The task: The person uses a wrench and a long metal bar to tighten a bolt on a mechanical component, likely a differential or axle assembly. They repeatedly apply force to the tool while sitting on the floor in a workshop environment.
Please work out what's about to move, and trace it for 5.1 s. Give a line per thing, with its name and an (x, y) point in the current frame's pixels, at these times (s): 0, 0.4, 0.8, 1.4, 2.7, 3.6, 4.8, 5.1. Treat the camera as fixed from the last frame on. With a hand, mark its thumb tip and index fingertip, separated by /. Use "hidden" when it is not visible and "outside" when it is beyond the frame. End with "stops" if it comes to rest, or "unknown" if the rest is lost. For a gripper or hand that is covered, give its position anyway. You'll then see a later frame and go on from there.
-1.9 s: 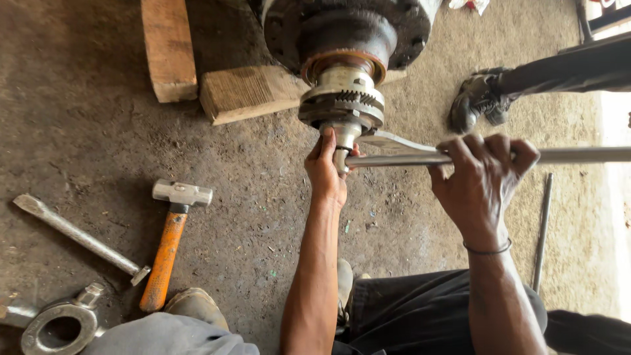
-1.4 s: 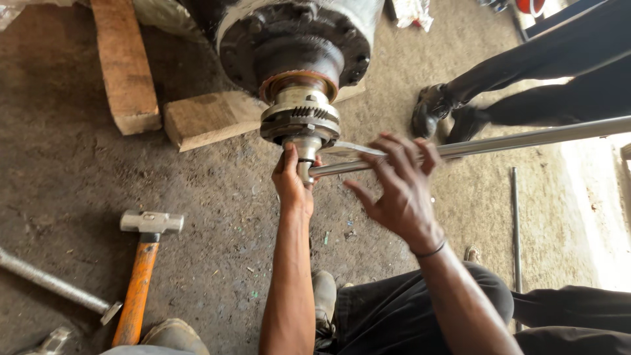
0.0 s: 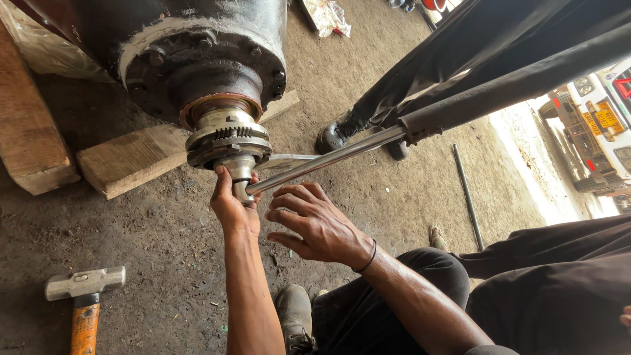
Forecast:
steel socket wrench with long handle: (320, 162) (322, 162) (319, 162) (325, 162) (327, 163) (319, 167) (330, 175) (331, 174)
left hand: (217, 167)/(235, 161) (218, 169)/(236, 164) (213, 169)/(233, 164) (219, 168)/(239, 163) (223, 166)/(240, 162) (229, 164)/(239, 161) (238, 161)/(228, 158) (239, 160)/(229, 158)
right hand: (269, 243)/(268, 218) (267, 243)/(268, 219) (265, 244)/(264, 221) (267, 237)/(266, 213) (265, 234)/(262, 211) (249, 237)/(245, 212) (266, 217)/(265, 190) (265, 218)/(265, 191)

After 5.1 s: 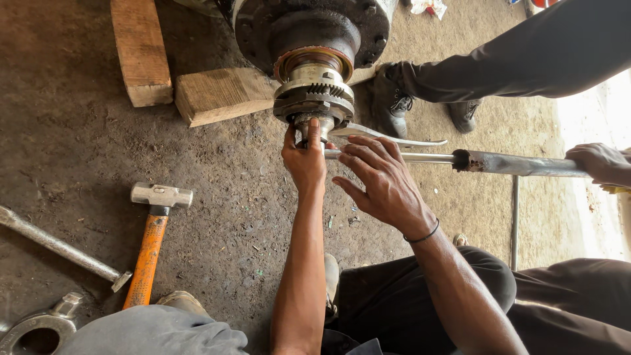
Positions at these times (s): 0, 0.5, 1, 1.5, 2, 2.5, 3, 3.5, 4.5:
steel socket wrench with long handle: (406, 157) (405, 158) (350, 161) (351, 161) (368, 166) (378, 150) (380, 156) (382, 146) (391, 144)
left hand: (315, 121)/(303, 117) (315, 121)/(303, 118) (320, 124)/(292, 114) (321, 121)/(300, 115) (317, 132)/(308, 126) (307, 124)/(311, 123) (302, 133)/(316, 132) (302, 124)/(318, 125) (307, 125)/(313, 123)
right hand: (334, 182)/(340, 157) (334, 185)/(340, 160) (334, 189)/(338, 160) (346, 172)/(352, 160) (364, 178)/(373, 170) (374, 157)/(388, 144) (382, 160)/(393, 149) (384, 145)/(405, 135) (377, 154)/(404, 136)

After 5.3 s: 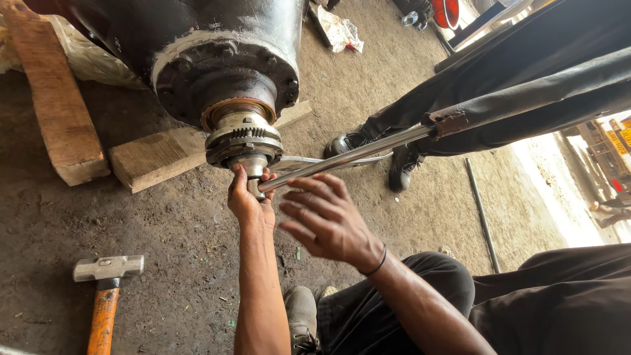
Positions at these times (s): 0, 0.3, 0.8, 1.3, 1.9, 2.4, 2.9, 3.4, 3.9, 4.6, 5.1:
steel socket wrench with long handle: (340, 160) (346, 159) (350, 157) (351, 158) (349, 166) (346, 170) (322, 177) (294, 188) (300, 187) (320, 170) (321, 166)
left hand: (234, 165)/(251, 164) (234, 166)/(251, 166) (235, 165)/(246, 166) (234, 165)/(247, 167) (241, 161)/(236, 168) (248, 161)/(238, 166) (249, 159)/(239, 166) (260, 157)/(233, 162) (258, 159)/(236, 163) (244, 169)/(255, 169) (245, 164)/(249, 167)
right hand: (278, 229)/(279, 208) (292, 207)/(296, 188) (285, 204)/(288, 187) (285, 205)/(288, 187) (278, 203)/(282, 186) (278, 200)/(279, 180) (281, 201)/(281, 182) (293, 204)/(292, 174) (303, 195)/(314, 189) (322, 164)/(333, 160) (324, 168)/(339, 156)

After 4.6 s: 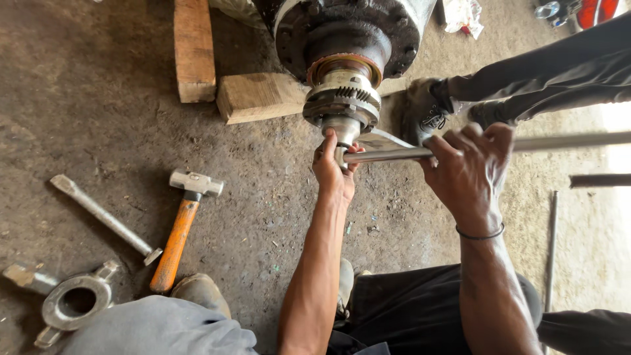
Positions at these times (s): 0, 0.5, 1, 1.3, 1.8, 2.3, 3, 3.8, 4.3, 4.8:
steel socket wrench with long handle: (406, 154) (409, 150) (424, 149) (434, 147) (436, 147) (430, 145) (431, 147) (434, 150) (438, 151) (426, 156)
left hand: (329, 131)/(337, 135) (332, 127)/(331, 131) (331, 124)/(333, 128) (330, 125)/(332, 130) (330, 123)/(332, 129) (330, 124)/(333, 130) (331, 125)/(334, 130) (333, 125)/(329, 131) (332, 125)/(329, 132) (337, 123)/(325, 127)
right hand: (413, 148)/(428, 147) (413, 153)/(434, 145) (376, 179)/(390, 152) (369, 190)/(376, 163) (367, 191)/(372, 167) (367, 190)/(372, 165) (366, 189)/(373, 164) (367, 187)/(372, 163) (366, 186)/(373, 163) (362, 182)/(370, 158)

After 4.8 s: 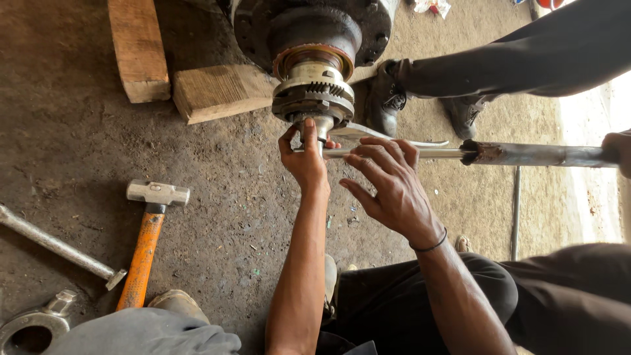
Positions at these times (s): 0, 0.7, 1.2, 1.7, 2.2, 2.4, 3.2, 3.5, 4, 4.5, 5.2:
steel socket wrench with long handle: (404, 153) (410, 155) (361, 158) (352, 161) (346, 161) (344, 161) (353, 165) (359, 191) (360, 191) (333, 199) (319, 206)
left hand: (310, 120)/(298, 124) (309, 120)/(298, 125) (317, 121)/(296, 123) (318, 121)/(295, 121) (318, 122)/(293, 121) (320, 124)/(294, 122) (324, 137)/(297, 131) (325, 163)/(304, 152) (296, 169)/(303, 161) (269, 170)/(265, 164) (273, 170)/(256, 159)
right hand: (340, 186)/(347, 160) (340, 187)/(347, 160) (341, 188)/(348, 162) (342, 193)/(349, 167) (344, 196)/(348, 169) (343, 195)/(347, 168) (351, 172)/(358, 161) (354, 202)/(361, 190) (363, 209)/(375, 187) (340, 212)/(343, 199) (324, 224)/(332, 214)

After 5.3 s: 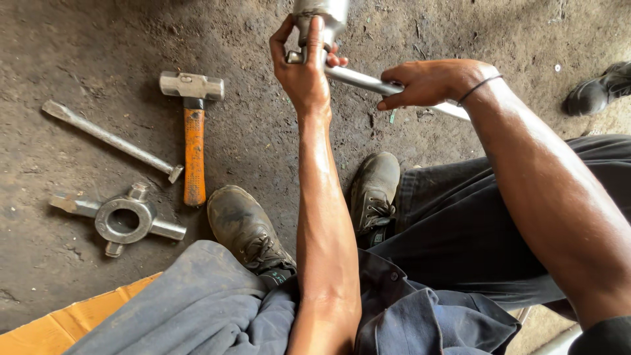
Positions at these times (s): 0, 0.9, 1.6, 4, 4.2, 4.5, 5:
steel socket wrench with long handle: (377, 86) (426, 49) outside outside outside outside outside
left hand: (314, 26)/(298, 18) (307, 27)/(324, 17) outside outside outside outside outside
right hand: (385, 107)/(396, 96) (439, 62)/(441, 38) outside unknown

